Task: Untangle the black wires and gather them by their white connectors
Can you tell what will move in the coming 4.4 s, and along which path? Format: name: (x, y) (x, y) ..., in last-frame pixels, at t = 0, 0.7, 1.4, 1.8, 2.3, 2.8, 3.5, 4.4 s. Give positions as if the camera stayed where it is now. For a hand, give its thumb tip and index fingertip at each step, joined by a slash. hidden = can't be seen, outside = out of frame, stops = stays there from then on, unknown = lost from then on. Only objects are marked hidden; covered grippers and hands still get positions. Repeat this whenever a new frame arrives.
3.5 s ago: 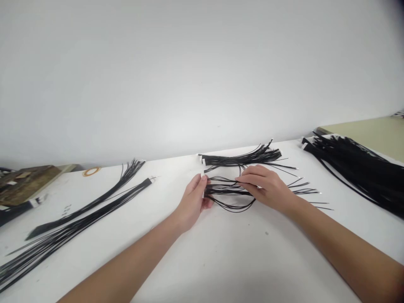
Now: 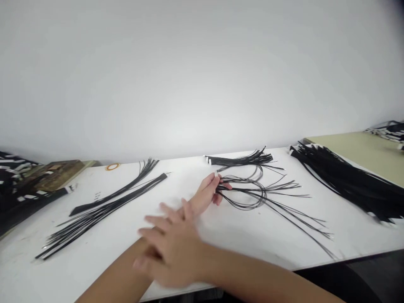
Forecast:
looped black wire harness with white connectors: (249, 189) (238, 172) (249, 185) (249, 187) (250, 187) (248, 185) (249, 188) (242, 181)
left hand: (220, 176)/(220, 180) (211, 168)/(217, 171) (222, 176)/(225, 181) (223, 175)/(227, 182) (224, 175)/(227, 180) (225, 175)/(227, 181) (225, 175)/(225, 180) (215, 171)/(217, 176)
right hand: (131, 269)/(137, 229) (238, 171)/(237, 177) (232, 184)/(233, 191) (235, 186)/(235, 195) (236, 185)/(233, 190) unknown

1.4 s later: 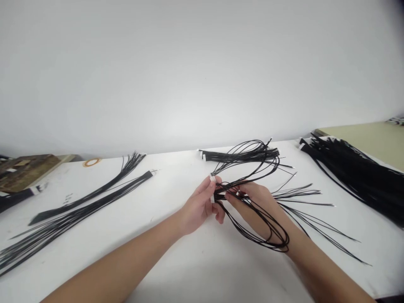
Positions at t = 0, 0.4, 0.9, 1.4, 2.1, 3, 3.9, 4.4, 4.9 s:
looped black wire harness with white connectors: (252, 195) (253, 197) (253, 196) (251, 195) (251, 197) (242, 189) (247, 200) stops
left hand: (216, 181)/(220, 188) (218, 179)/(222, 188) (219, 179)/(223, 186) (220, 179)/(223, 186) (220, 179)/(221, 186) (208, 173)/(210, 179) (215, 178)/(219, 185) stops

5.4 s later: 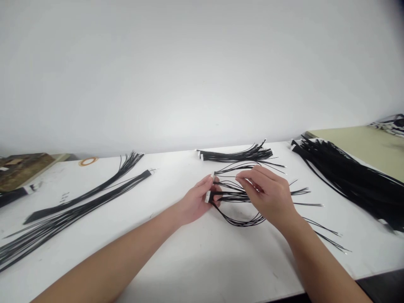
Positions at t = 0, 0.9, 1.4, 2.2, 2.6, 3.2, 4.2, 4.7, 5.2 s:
looped black wire harness with white connectors: (242, 195) (247, 202) (248, 201) (248, 202) (249, 205) (248, 206) (246, 179) (273, 181) (273, 187)
left hand: (214, 176)/(218, 182) (222, 183)/(224, 190) (222, 184)/(226, 190) (219, 183)/(225, 190) (222, 185)/(227, 192) (221, 181)/(226, 196) (208, 163)/(214, 177) (234, 167)/(238, 182) (235, 171)/(242, 187)
right hand: (244, 179)/(239, 181) (237, 183)/(232, 187) (237, 182)/(233, 187) (236, 183)/(232, 188) (232, 184)/(231, 189) (232, 185)/(229, 192) (272, 170)/(261, 172) (277, 203)/(268, 196) (259, 188)/(250, 189)

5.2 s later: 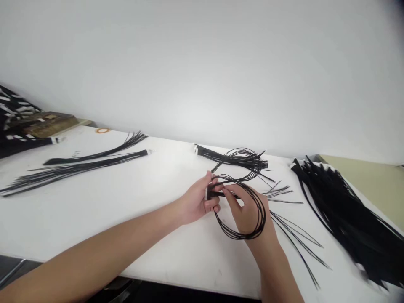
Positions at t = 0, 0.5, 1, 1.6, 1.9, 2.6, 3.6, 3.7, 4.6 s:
looped black wire harness with white connectors: (242, 194) (243, 196) (238, 192) (240, 197) (241, 199) (240, 201) (242, 204) (243, 206) (243, 210)
left hand: (213, 170)/(215, 186) (213, 170)/(215, 187) (209, 167)/(213, 182) (210, 168)/(215, 185) (213, 170)/(217, 184) (215, 172)/(220, 184) (219, 174)/(220, 190) (221, 176)/(221, 192) (223, 178)/(224, 193)
right hand: (230, 191)/(222, 190) (227, 196)/(222, 198) (232, 196)/(235, 196) (287, 179)/(280, 175) (326, 177)/(311, 179) (250, 187)/(251, 191) (245, 187)/(245, 190) (241, 189)/(240, 190) (238, 189)/(235, 188)

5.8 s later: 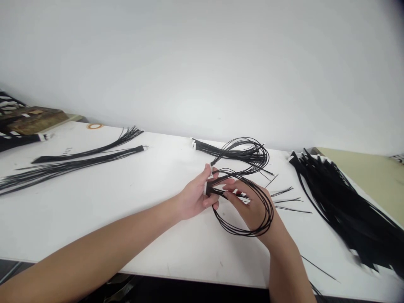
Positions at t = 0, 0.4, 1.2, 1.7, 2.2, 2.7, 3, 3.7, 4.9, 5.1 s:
right hand: (229, 193)/(224, 192) (230, 189)/(227, 192) (232, 186)/(237, 186) (260, 174)/(257, 172) (257, 175)/(258, 172) (321, 177)/(339, 171) (267, 178)/(268, 172) (253, 179)/(255, 180) (251, 176)/(250, 180) (252, 177)/(250, 181)

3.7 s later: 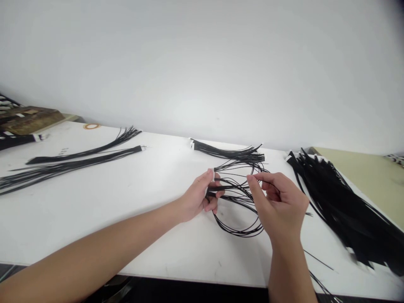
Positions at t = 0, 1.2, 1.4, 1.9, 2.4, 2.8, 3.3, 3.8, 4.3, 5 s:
looped black wire harness with white connectors: (240, 196) (239, 196) (239, 196) (239, 197) (240, 200) (240, 202) (240, 202) (240, 203) (241, 206) (242, 208)
left hand: (212, 168)/(219, 181) (213, 167)/(218, 181) (213, 166)/(219, 182) (213, 166)/(219, 183) (215, 168)/(218, 189) (216, 168)/(216, 188) (218, 169)/(216, 189) (218, 169)/(216, 189) (221, 173)/(221, 191) (222, 176)/(222, 192)
right hand: (251, 179)/(254, 180) (250, 176)/(249, 180) (250, 177)/(249, 181) (248, 179)/(246, 183) (249, 179)/(247, 183) (249, 180)/(248, 183) (250, 181)/(249, 183) (249, 181)/(247, 186) (241, 183)/(241, 185) (237, 185)/(234, 187)

